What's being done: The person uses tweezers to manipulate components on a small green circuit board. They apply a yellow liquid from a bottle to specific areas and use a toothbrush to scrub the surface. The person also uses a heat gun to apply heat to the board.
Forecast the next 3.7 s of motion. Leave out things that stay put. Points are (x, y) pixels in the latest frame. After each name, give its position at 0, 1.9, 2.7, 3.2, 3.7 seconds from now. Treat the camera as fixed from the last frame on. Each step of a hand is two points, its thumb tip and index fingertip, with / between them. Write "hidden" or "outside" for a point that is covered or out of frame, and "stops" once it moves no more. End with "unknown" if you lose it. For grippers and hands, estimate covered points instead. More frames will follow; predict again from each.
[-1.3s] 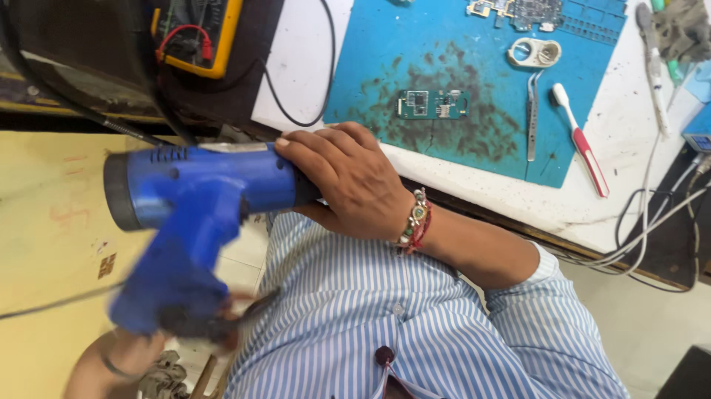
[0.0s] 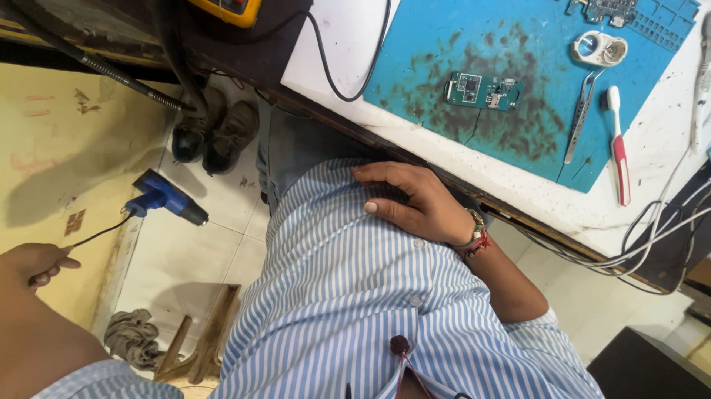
blue heat gun: (163, 196) (298, 197) stops
curved metal tweezers: (579, 117) (579, 117) (576, 109) (577, 128) (587, 133)
right hand: (368, 209)/(359, 177) (537, 142)/(552, 139) (548, 124)/(576, 115) (562, 137)/(571, 142) (564, 149)/(577, 136)

